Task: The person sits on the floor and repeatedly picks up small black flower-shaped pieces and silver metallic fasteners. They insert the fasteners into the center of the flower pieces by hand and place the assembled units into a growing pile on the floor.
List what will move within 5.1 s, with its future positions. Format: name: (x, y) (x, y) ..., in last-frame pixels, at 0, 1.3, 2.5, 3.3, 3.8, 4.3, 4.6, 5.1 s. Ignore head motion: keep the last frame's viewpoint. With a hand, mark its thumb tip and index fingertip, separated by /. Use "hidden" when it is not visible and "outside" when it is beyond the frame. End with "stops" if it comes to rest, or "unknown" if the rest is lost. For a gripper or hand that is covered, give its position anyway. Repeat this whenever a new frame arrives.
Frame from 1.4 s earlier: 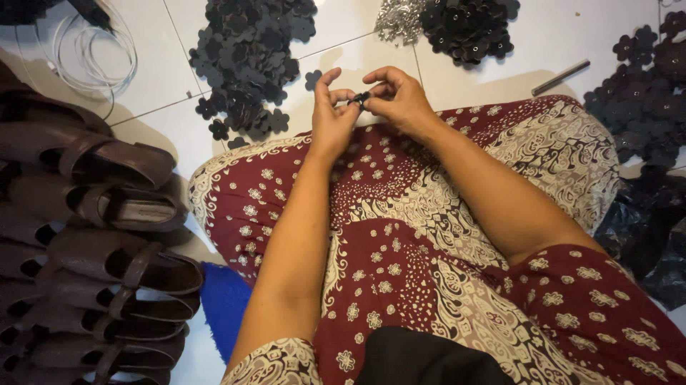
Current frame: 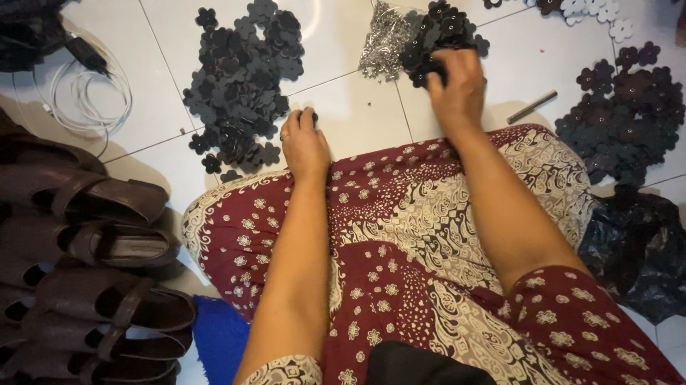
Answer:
black flower piece: (312, 118) (342, 128) (337, 126) (346, 125) (354, 134) (359, 139) (402, 90) hidden
left hand: (316, 130)/(309, 109) (338, 128)/(337, 110) (333, 127)/(319, 106) (348, 130)/(342, 112) (352, 139)/(353, 117) (353, 145)/(354, 122) (295, 133)/(289, 119) (277, 138)/(269, 131)
right hand: (429, 79)/(434, 61) (350, 129)/(352, 123) (352, 145)/(341, 128) (355, 131)/(357, 127) (360, 138)/(363, 135) (360, 142)/(364, 138) (405, 90)/(406, 87) (383, 139)/(395, 137)

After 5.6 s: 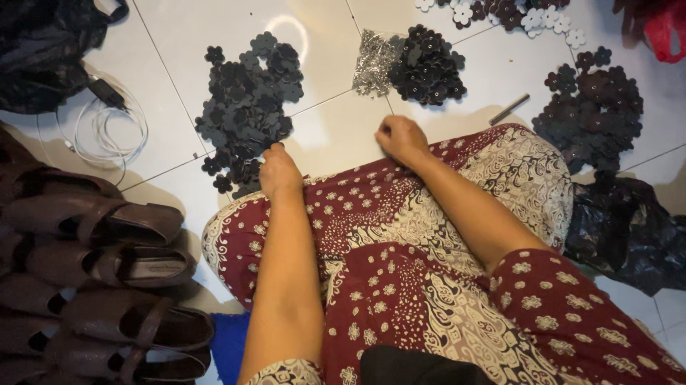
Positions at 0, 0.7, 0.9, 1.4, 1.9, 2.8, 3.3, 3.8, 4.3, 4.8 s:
black flower piece: hidden hidden (276, 157) (352, 134) (364, 120) (375, 133) (375, 135) (377, 132) (377, 138) (376, 141)
left hand: (283, 158)/(278, 152) (284, 166)/(285, 166) (288, 166)/(288, 165) (343, 138)/(341, 140) (353, 127)/(351, 127) (369, 133)/(367, 119) (370, 134)/(365, 115) (371, 135)/(360, 109) (376, 141)/(367, 113) (373, 146)/(370, 115)
right hand: (376, 134)/(381, 132) (371, 100)/(374, 96) (368, 114)/(372, 111) (375, 150)/(370, 146) (381, 124)/(377, 120) (384, 137)/(378, 131) (383, 141)/(380, 135) (388, 136)/(385, 123) (386, 141)/(383, 139) (386, 146)/(384, 143)

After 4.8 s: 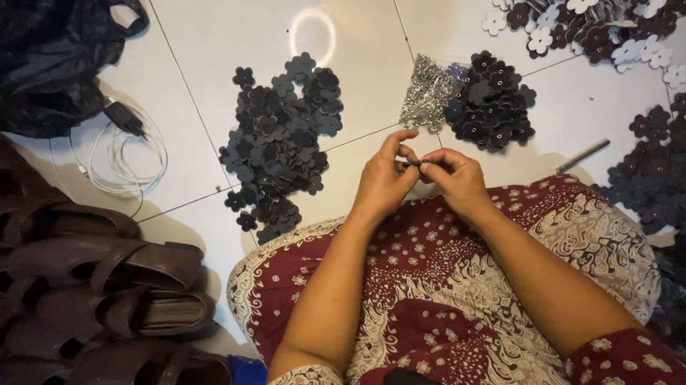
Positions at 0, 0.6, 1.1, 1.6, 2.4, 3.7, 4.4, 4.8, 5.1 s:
black flower piece: (415, 164) (485, 120) hidden hidden hidden hidden hidden hidden hidden
black flower piece: hidden hidden (352, 143) (382, 159) (384, 163) (385, 158) (390, 158) (396, 156) (400, 155)
left hand: (412, 171)/(412, 135) (319, 166)/(306, 148) (350, 143)/(350, 142) (382, 162)/(378, 148) (380, 165)/(382, 151) (379, 164)/(381, 147) (383, 162)/(385, 143) (389, 162)/(394, 142) (393, 162)/(401, 140)
right hand: (425, 168)/(422, 164) (485, 126)/(491, 114) (429, 141)/(430, 134) (420, 149)/(416, 128) (416, 149)/(421, 146) (396, 165)/(392, 158) (397, 166)/(396, 160) (397, 166)/(404, 152) (401, 163)/(405, 155)

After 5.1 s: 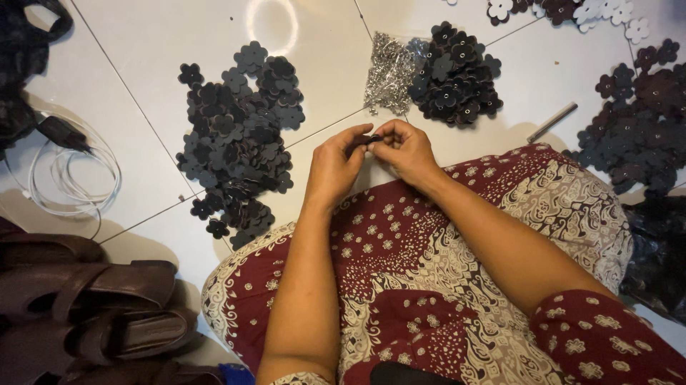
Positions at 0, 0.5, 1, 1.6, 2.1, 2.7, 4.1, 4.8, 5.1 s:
black flower piece: (370, 139) (369, 140) (373, 138) (368, 140) (368, 145) (406, 112) hidden hidden hidden
left hand: (363, 148)/(368, 124) (359, 147)/(358, 114) (358, 149)/(350, 108) (355, 142)/(343, 108) (363, 148)/(343, 113) (309, 145)/(287, 122) (300, 140)/(296, 125) (332, 153)/(319, 135) (314, 128)/(310, 123)
right hand: (373, 147)/(376, 139) (371, 149)/(372, 144) (379, 142)/(377, 141) (383, 135)/(380, 137) (382, 135)/(376, 137) (416, 111)/(415, 105) (389, 142)/(390, 138) (389, 138)/(388, 131) (383, 144)/(382, 138)

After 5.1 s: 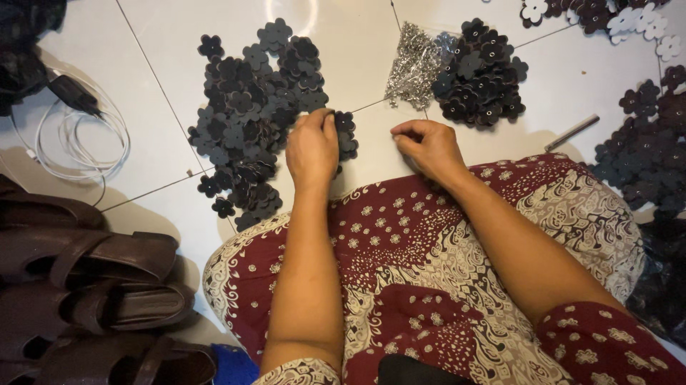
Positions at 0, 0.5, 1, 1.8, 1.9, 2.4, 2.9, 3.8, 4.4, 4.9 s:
black flower piece: hidden (372, 127) (377, 131) (384, 134) (384, 135) (391, 143) (384, 135) (389, 140) hidden hidden
left hand: (329, 116)/(326, 111) (361, 130)/(367, 118) (366, 135)/(373, 124) (375, 139)/(380, 126) (376, 139)/(381, 127) (384, 147)/(390, 133) (368, 129)/(375, 114) (358, 126)/(354, 104) (347, 150)/(340, 126) (323, 122)/(326, 111)
right hand: (397, 140)/(396, 134) (390, 140)/(391, 131) (401, 128)/(399, 123) (391, 140)/(388, 135) (391, 141)/(388, 135) (395, 143)/(399, 131) (399, 134)/(393, 124) (399, 141)/(395, 131) (413, 123)/(411, 113) (403, 128)/(398, 103)

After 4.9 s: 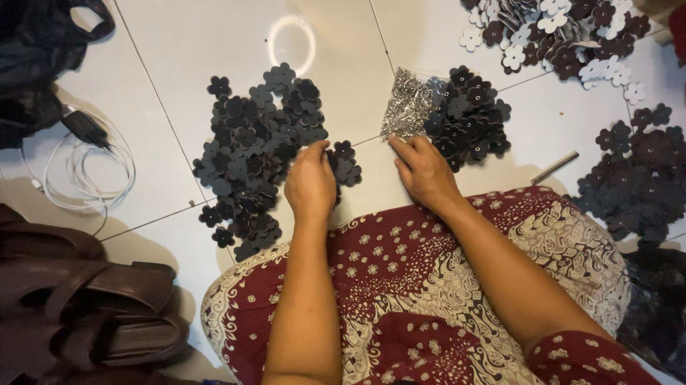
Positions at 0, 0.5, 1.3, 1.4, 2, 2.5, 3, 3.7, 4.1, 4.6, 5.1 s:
black flower piece: hidden (334, 151) (342, 159) (356, 173) (361, 212) (363, 208) (365, 202) (362, 182) (363, 173) (371, 174) (372, 178)
clear bag of silver fasteners: (411, 105) (411, 105) (411, 105) (411, 105) (411, 105) (411, 105) (412, 104) (402, 122) stops
left hand: (322, 155)/(325, 145) (343, 158)/(340, 139) (347, 167)/(344, 145) (359, 178)/(359, 157) (360, 219)/(367, 211) (359, 244)/(358, 240) (360, 209)/(366, 203) (365, 184)/(365, 166) (361, 177)/(361, 158) (367, 173)/(367, 155) (365, 173)/(362, 152)
right hand: (397, 161)/(392, 138) (391, 173)/(393, 165) (379, 228)/(374, 221) (378, 226)/(376, 221) (395, 198)/(395, 191) (391, 236)/(391, 216) (410, 155)/(412, 126) (396, 165)/(395, 156) (394, 165)/(397, 159) (380, 177)/(383, 170) (379, 180)/(383, 175)

